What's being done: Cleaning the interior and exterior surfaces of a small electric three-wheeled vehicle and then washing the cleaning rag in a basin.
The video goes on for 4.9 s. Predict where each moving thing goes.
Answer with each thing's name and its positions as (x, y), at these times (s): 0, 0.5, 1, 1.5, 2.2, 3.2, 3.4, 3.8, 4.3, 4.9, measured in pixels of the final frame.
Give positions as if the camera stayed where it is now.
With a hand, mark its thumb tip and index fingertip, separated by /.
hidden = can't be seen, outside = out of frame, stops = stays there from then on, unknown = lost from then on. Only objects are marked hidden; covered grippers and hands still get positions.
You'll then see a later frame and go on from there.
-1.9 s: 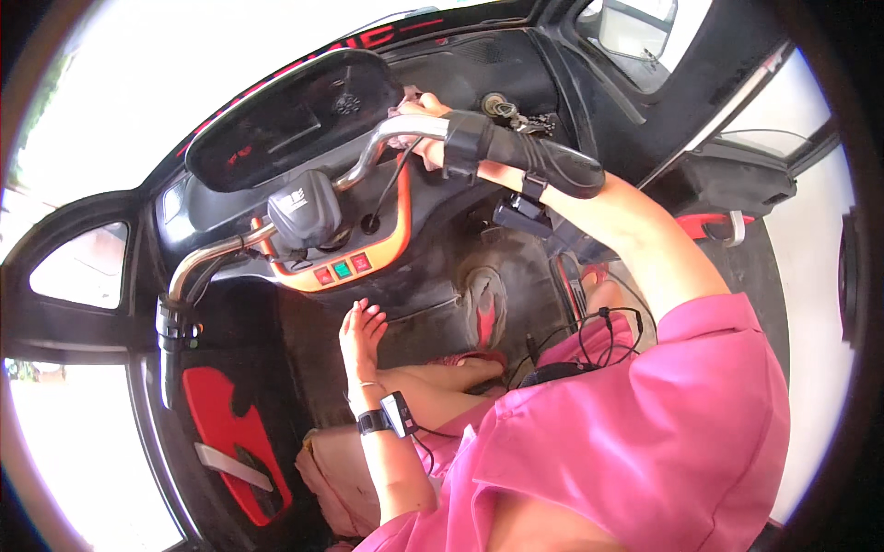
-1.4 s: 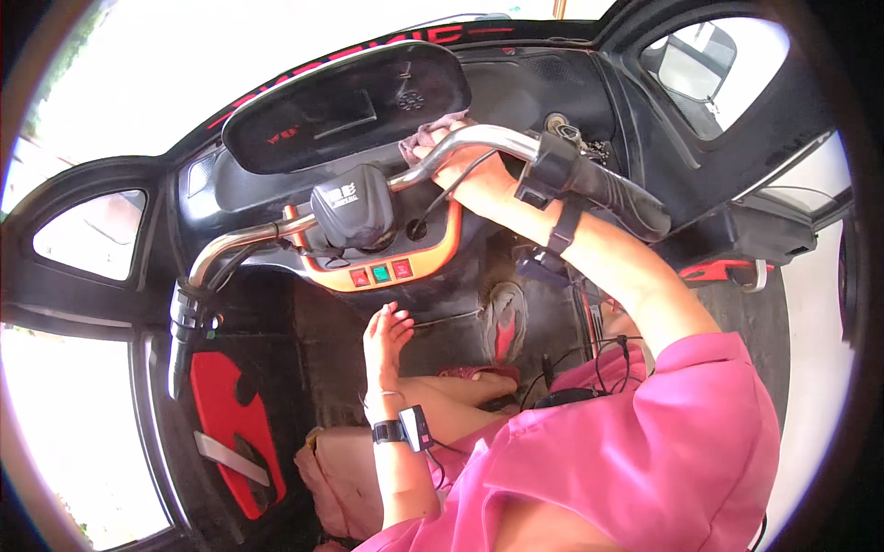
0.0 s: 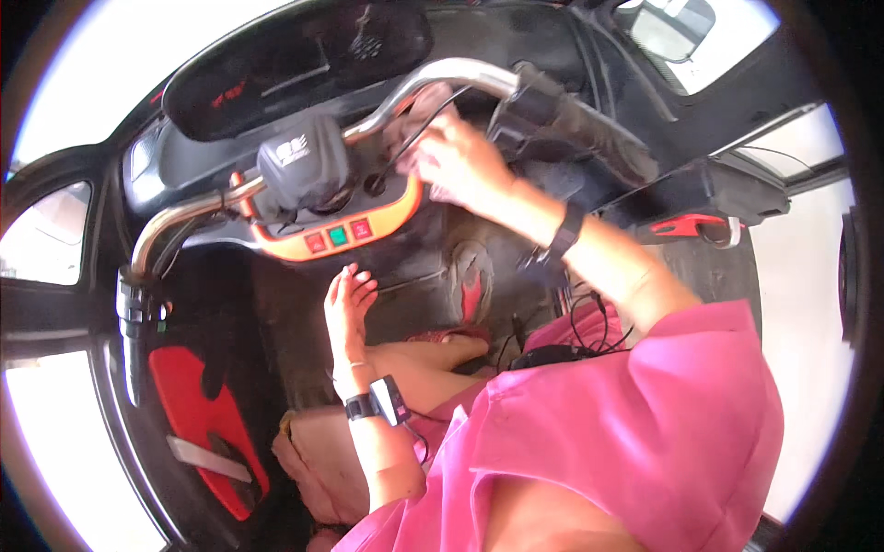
mauve cleaning rag: (418, 127) (552, 159) (590, 23) (601, 61) (572, 51) (527, 6) (472, 8) outside outside outside
left hand: (346, 271)/(356, 267) (341, 271)/(353, 266) (339, 275)/(351, 272) (328, 281)/(340, 275) (344, 272)/(354, 268) (340, 278)/(350, 274) (337, 276)/(347, 273) (337, 275)/(348, 274) (341, 279)/(352, 276) (344, 273)/(354, 269)
right hand: (422, 170)/(417, 154) (556, 160)/(541, 148) (569, 33)/(574, 29) (588, 90)/(593, 76) (614, 49)/(616, 48) outside outside outside outside outside

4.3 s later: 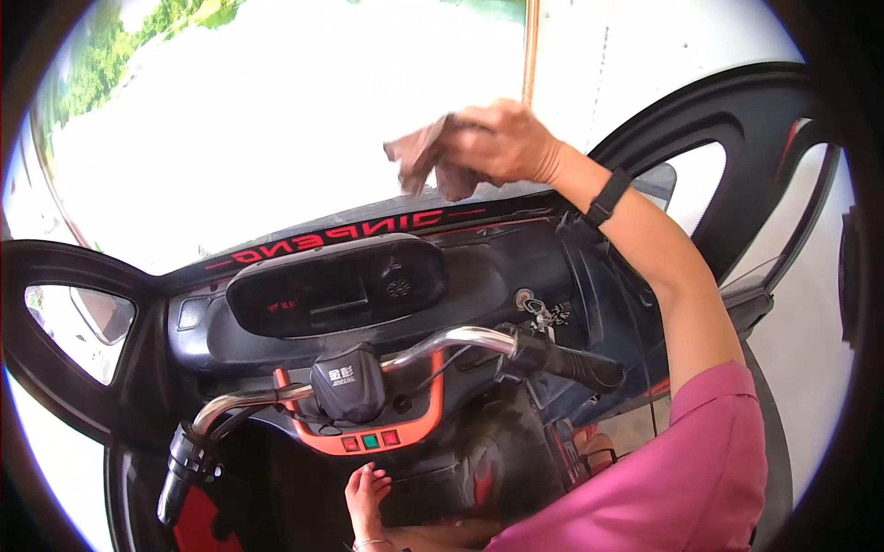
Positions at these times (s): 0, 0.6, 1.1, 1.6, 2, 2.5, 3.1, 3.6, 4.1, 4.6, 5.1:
mauve cleaning rag: (438, 157) (434, 188) (336, 57) (387, 223) (251, 122) (211, 156) (312, 212) (157, 203) (197, 270) (216, 309) outside
left hand: (363, 468)/(372, 467) (366, 464)/(374, 461) (369, 466)/(378, 462) (361, 466)/(372, 461) (367, 465)/(376, 459) (369, 465)/(377, 459) (373, 461)/(382, 454) (376, 463)/(386, 455) (363, 470)/(374, 461) (359, 460)/(370, 454) outside
right hand: (469, 157)/(451, 154) (469, 190)/(456, 186) (375, 51)/(337, 43) (426, 218)/(415, 217) (312, 96)/(265, 101) (241, 138)/(200, 140) (335, 191)/(325, 196) (161, 170)/(141, 172) (197, 269)/(190, 264) (198, 297)/(186, 299) (162, 547)/(142, 533)

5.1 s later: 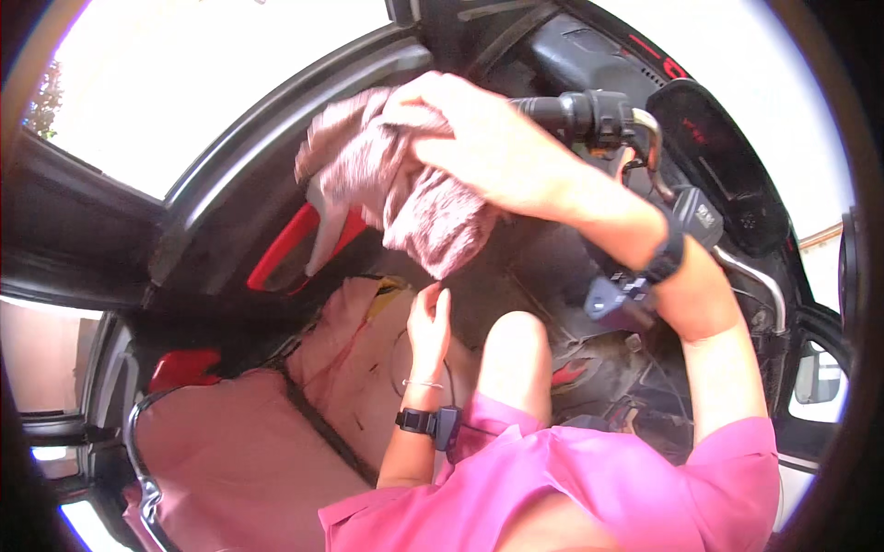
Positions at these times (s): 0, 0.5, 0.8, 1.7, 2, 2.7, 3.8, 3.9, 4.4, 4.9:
mauve cleaning rag: (394, 179) (320, 108) (203, 193) (276, 138) (338, 108) (377, 200) (743, 472) (749, 463) (732, 468) (730, 470)
left hand: (447, 293)/(441, 286) (412, 323)/(387, 313) (419, 331)/(397, 321) (412, 326)/(389, 315) (411, 332)/(389, 319) (404, 330)/(381, 320) (389, 314)/(363, 300) (407, 329)/(385, 313) (471, 371)/(442, 355) (508, 465)/(475, 464)
right hand: (428, 131)/(408, 99) (315, 114)/(309, 102) (206, 216)/(206, 206) (275, 151)/(268, 131) (342, 104)/(334, 84) (377, 191)/(370, 191) (743, 479)/(759, 464) (747, 473)/(763, 458) (729, 476)/(747, 462) (730, 473)/(744, 461)

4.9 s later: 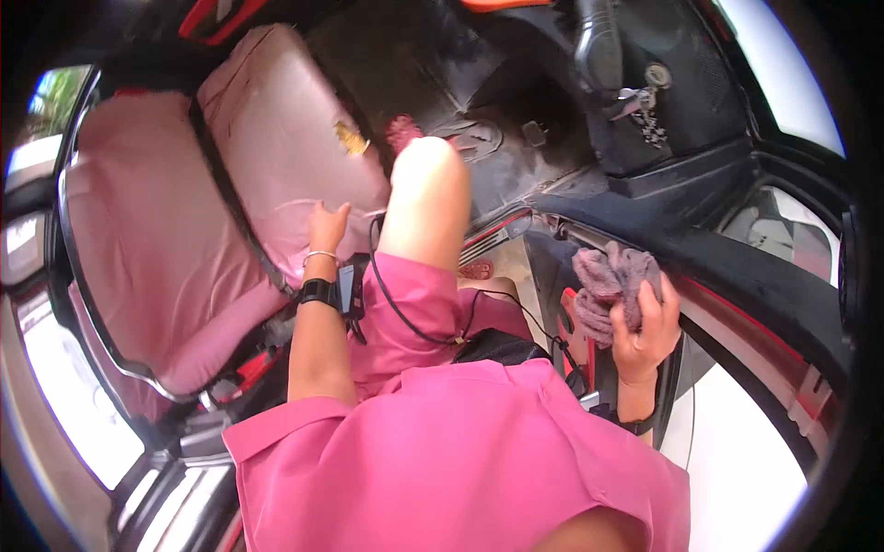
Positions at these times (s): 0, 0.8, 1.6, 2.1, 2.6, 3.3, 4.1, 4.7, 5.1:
mauve cleaning rag: (610, 286) (605, 283) (572, 269) (342, 167) (333, 134) (343, 213) (306, 398) (349, 349) (322, 377)
left hand: (347, 203)/(321, 200) (331, 272)/(314, 270) (294, 548)/(264, 551) (218, 549)/outside (203, 521)/outside (213, 542)/outside (241, 545)/outside (208, 551)/outside (191, 537)/outside
right hand: (614, 300)/(637, 280) (622, 287)/(634, 265) (582, 279)/(586, 254) (357, 193)/(338, 181) (322, 157)/(310, 155) (353, 238)/(341, 228) (299, 391)/(289, 369) (340, 344)/(339, 326) (320, 402)/(312, 391)

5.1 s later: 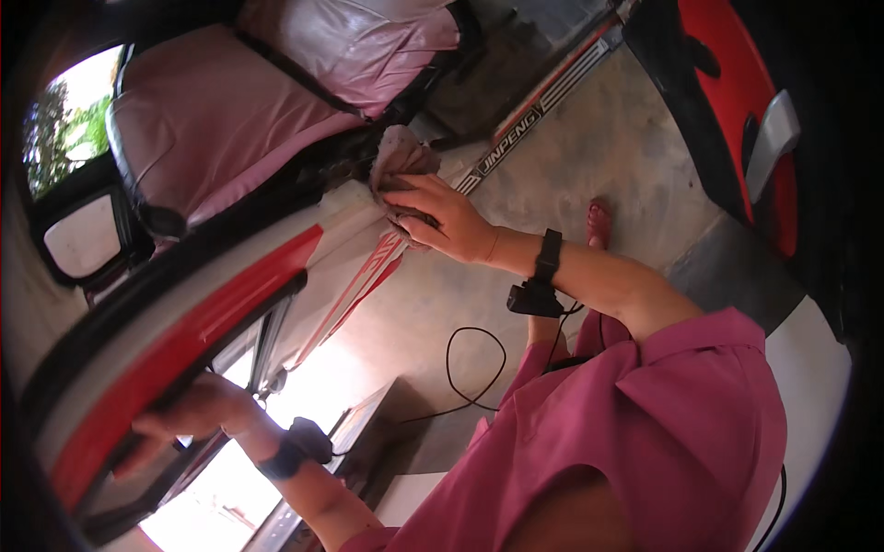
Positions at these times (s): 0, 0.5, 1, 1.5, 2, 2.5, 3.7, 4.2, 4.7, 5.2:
mauve cleaning rag: (403, 172) (428, 171) (466, 151) (478, 166) (425, 199) (94, 423) hidden hidden hidden hidden
left hand: (129, 413)/(110, 462) (130, 422)/(101, 448) (118, 389)/(86, 434) (124, 394)/(97, 449) (135, 432)/(121, 463) (178, 342)/(144, 362) (72, 424)/(73, 411) (77, 428)/(74, 412) (74, 428)/(71, 413) (75, 420)/(72, 409)
right hand: (406, 223)/(390, 196) (425, 207)/(419, 181) (462, 169)/(459, 155) (479, 147)/(474, 144) (419, 181)/(414, 170) (141, 442)/(81, 422) unknown

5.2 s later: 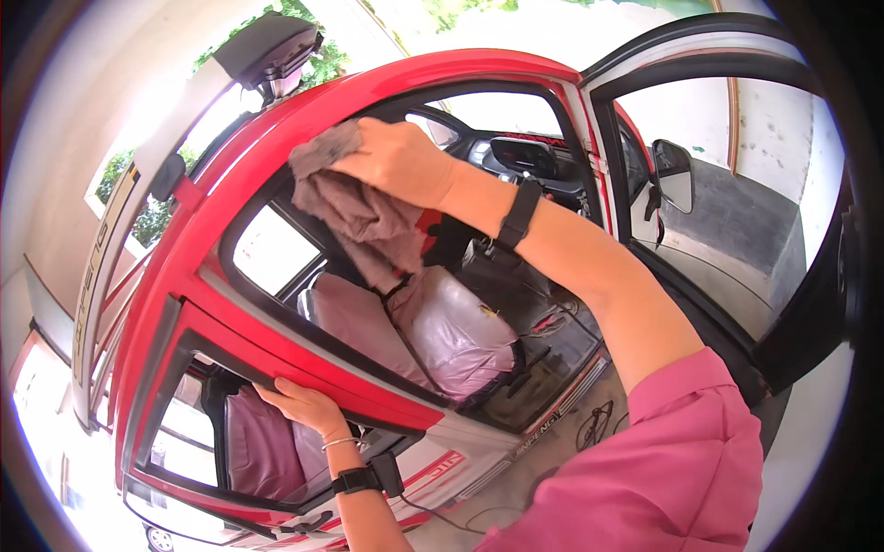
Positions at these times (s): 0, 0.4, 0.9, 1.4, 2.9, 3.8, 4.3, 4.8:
mauve cleaning rag: (352, 207) (460, 147) (535, 125) (599, 150) (632, 178) (771, 218) (836, 266) (739, 319)
left hand: (275, 381)/(252, 377) (274, 384)/(251, 381) (270, 384)/(251, 382) (274, 383)/(252, 381) (271, 392)/(250, 392) (282, 373)/(254, 369) (282, 374)/(253, 373) (636, 410)/(638, 358)
right hand: (353, 169)/(330, 165) (465, 114)/(451, 98) (548, 105)/(542, 93) (601, 90)/(600, 74) (581, 99)/(584, 93) (754, 66)/(753, 59) unknown

